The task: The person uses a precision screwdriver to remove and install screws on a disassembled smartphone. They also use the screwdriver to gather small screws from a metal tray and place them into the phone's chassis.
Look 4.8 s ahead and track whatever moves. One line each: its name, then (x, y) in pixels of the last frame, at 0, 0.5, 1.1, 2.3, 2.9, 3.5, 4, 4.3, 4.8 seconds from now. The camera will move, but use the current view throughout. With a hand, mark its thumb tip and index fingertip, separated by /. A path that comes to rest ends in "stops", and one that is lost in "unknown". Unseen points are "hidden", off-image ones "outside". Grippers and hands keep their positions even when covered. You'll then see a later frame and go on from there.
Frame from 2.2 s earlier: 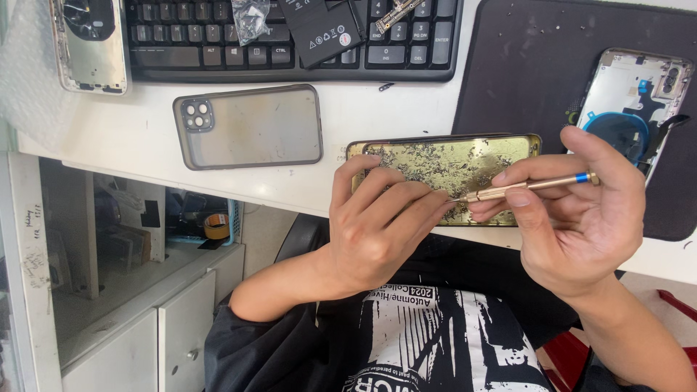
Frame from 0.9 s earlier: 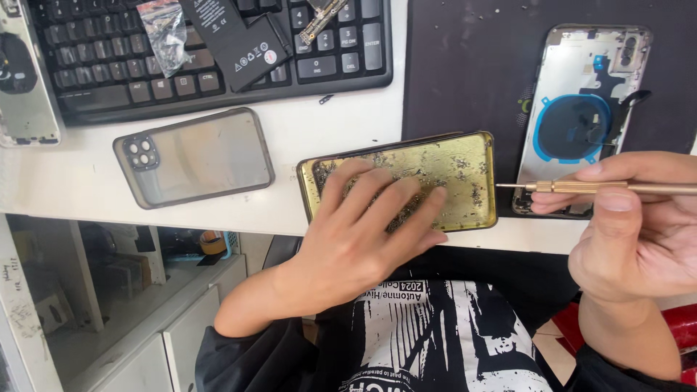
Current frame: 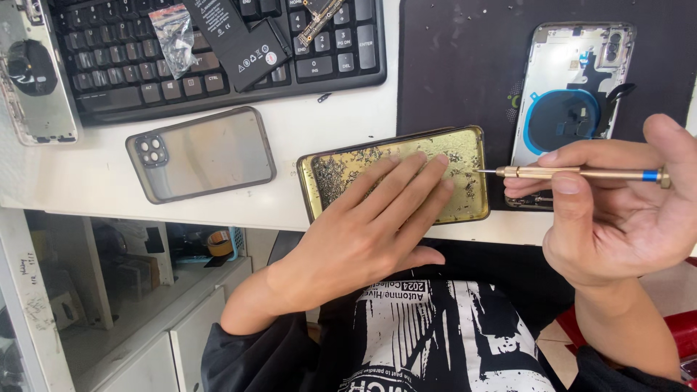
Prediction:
gold precision screwdriver with blue band: (577, 174) (575, 172) (575, 174) (552, 177) (552, 176) (552, 177) (548, 176) (545, 177) (511, 186)
left hand: (440, 259)/(437, 179) (461, 253)/(451, 176) (447, 234)/(427, 169) (434, 234)/(418, 174) (435, 232)/(420, 182) (438, 229)/(416, 173) (440, 230)/(427, 170) (438, 229)/(425, 174) (438, 235)/(423, 194)
right hand: (567, 177)/(653, 126) (566, 174)/(652, 122) (563, 171)/(649, 123) (540, 180)/(615, 134) (540, 179)/(613, 132) (541, 178)/(618, 133) (538, 175)/(613, 132) (535, 176)/(604, 135) (499, 189)/(545, 139)

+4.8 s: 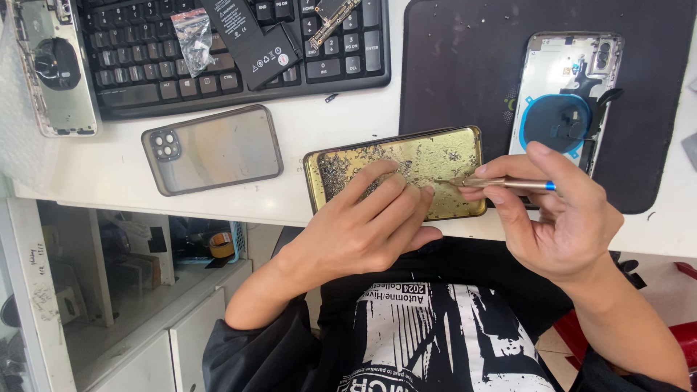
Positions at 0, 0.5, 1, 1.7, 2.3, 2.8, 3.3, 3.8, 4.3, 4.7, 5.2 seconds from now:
gold precision screwdriver with blue band: (503, 183) (527, 181) (528, 179) (538, 184) (491, 185) (508, 181) (526, 180) (523, 180) (535, 180) (530, 181) (528, 180)
left hand: (435, 231)/(421, 192) (386, 226)/(370, 179) (390, 269)/(359, 204) (414, 259)/(390, 203) (422, 225)/(410, 185) (420, 204)/(418, 173) (440, 191)/(434, 175) (442, 190)/(437, 176) (438, 190)/(437, 165) (444, 190)/(441, 179) (441, 190)/(438, 181)
right hand: (493, 187)/(534, 138) (518, 186)/(580, 142) (530, 177)/(588, 134) (526, 171)/(531, 170) (489, 188)/(524, 144) (507, 183)/(549, 134) (529, 183)/(584, 135) (525, 182)/(583, 133) (539, 182)/(600, 134) (535, 183)/(593, 137) (530, 180)/(587, 134)

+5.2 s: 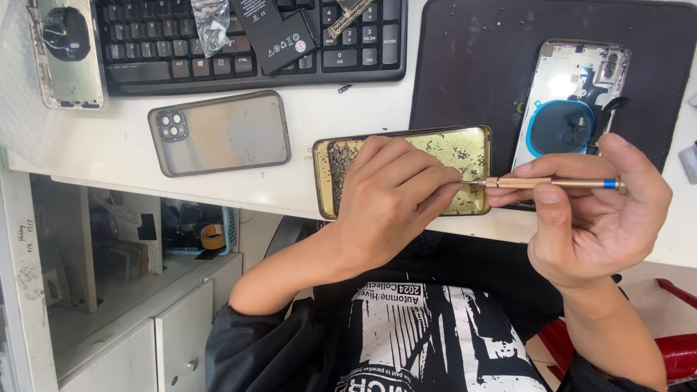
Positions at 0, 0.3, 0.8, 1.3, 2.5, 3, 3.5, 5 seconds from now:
gold precision screwdriver with blue band: (542, 183) (541, 182) (539, 183) (662, 217) (634, 208) (634, 204) (631, 210) (632, 211)
left hand: (455, 188)/(453, 178) (455, 188)/(453, 178) (455, 191)/(455, 170) (536, 221)/(558, 202) (540, 223)/(548, 201) stops
right hand: (544, 183)/(605, 140) (543, 181)/(603, 138) (542, 182)/(600, 140) (671, 224)/outside (624, 206)/(685, 188) (631, 195)/(672, 181) (609, 216)/(643, 198) (604, 214)/(630, 205)

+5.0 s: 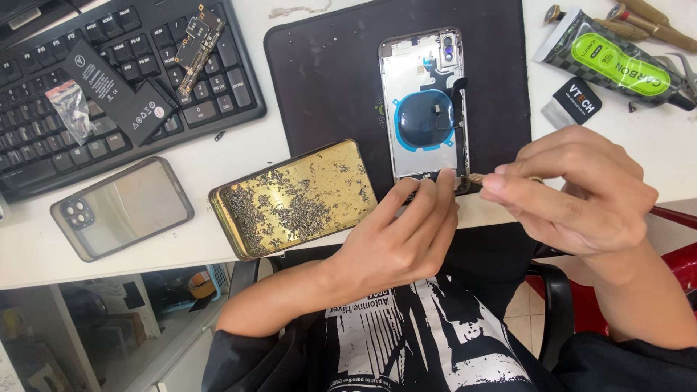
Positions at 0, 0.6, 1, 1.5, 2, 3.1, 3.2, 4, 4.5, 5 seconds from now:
gold precision screwdriver with blue band: (495, 180) (540, 186) (475, 172) (459, 157) (455, 172) (469, 163) (468, 163) (454, 158) stops
left hand: (433, 214)/(432, 190) (439, 208)/(438, 182) (390, 213)/(381, 196) (326, 220)/(326, 193) (335, 261)/(324, 223) (357, 246)/(332, 198) (335, 257)/(311, 211) (336, 261)/(319, 216) (339, 254)/(316, 211) (313, 251)/(289, 213)
right hand: (481, 187)/(485, 177) (539, 181)/(586, 153) (479, 171)/(537, 111) (461, 157)/(500, 108) (454, 166)/(479, 132) (471, 164)/(508, 114) (467, 162)/(505, 114) (452, 151)/(476, 111) (461, 156)/(481, 123) (464, 155)/(476, 130)

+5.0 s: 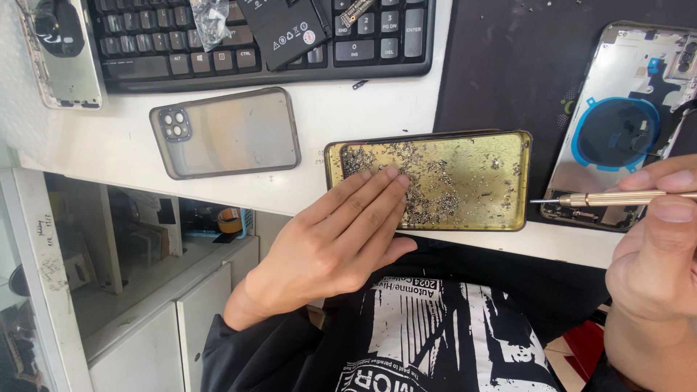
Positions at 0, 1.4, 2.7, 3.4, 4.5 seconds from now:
gold precision screwdriver with blue band: (632, 198) (615, 189) (521, 124) (452, 128) (456, 130)
left hand: (411, 242)/(399, 192) (394, 268)/(367, 178) (393, 265)/(360, 204) (394, 230)/(355, 161) (396, 242)/(360, 163)
right hand: (651, 196)/(675, 170) (648, 194)/(634, 182) (546, 65)/(535, 39) (440, 138)/(455, 66) (445, 139)/(458, 73)

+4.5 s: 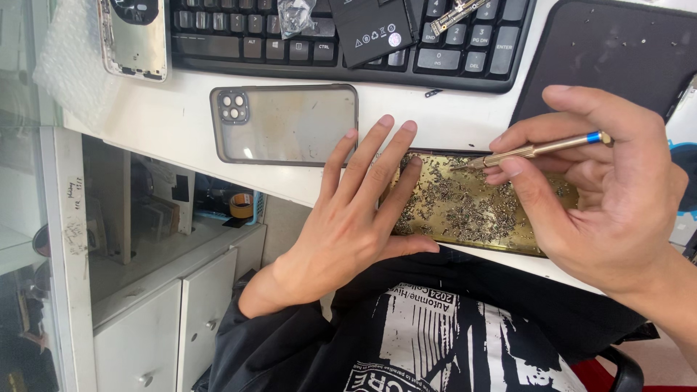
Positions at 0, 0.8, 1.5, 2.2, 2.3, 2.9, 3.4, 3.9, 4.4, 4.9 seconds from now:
gold precision screwdriver with blue band: (534, 151) (536, 152) (533, 163) (543, 164) (543, 164) (499, 223) (537, 189) (548, 181) (554, 178) (554, 174)
left hand: (435, 254)/(411, 169) (463, 293)/(446, 226) (455, 256)/(429, 187) (456, 293)/(458, 226) (453, 281)/(451, 217) (437, 264)/(426, 242) (468, 250)/(460, 221) (444, 255)/(431, 207) (469, 218)/(462, 198) (435, 233)/(457, 210)
right hand: (514, 158)/(552, 94) (515, 163)/(554, 98) (512, 170)/(546, 104) (520, 172)/(557, 107) (520, 175)/(557, 107) (482, 241)/(476, 186) (510, 198)/(527, 134) (527, 188)/(547, 118) (531, 186)/(563, 112) (534, 178)/(569, 108)

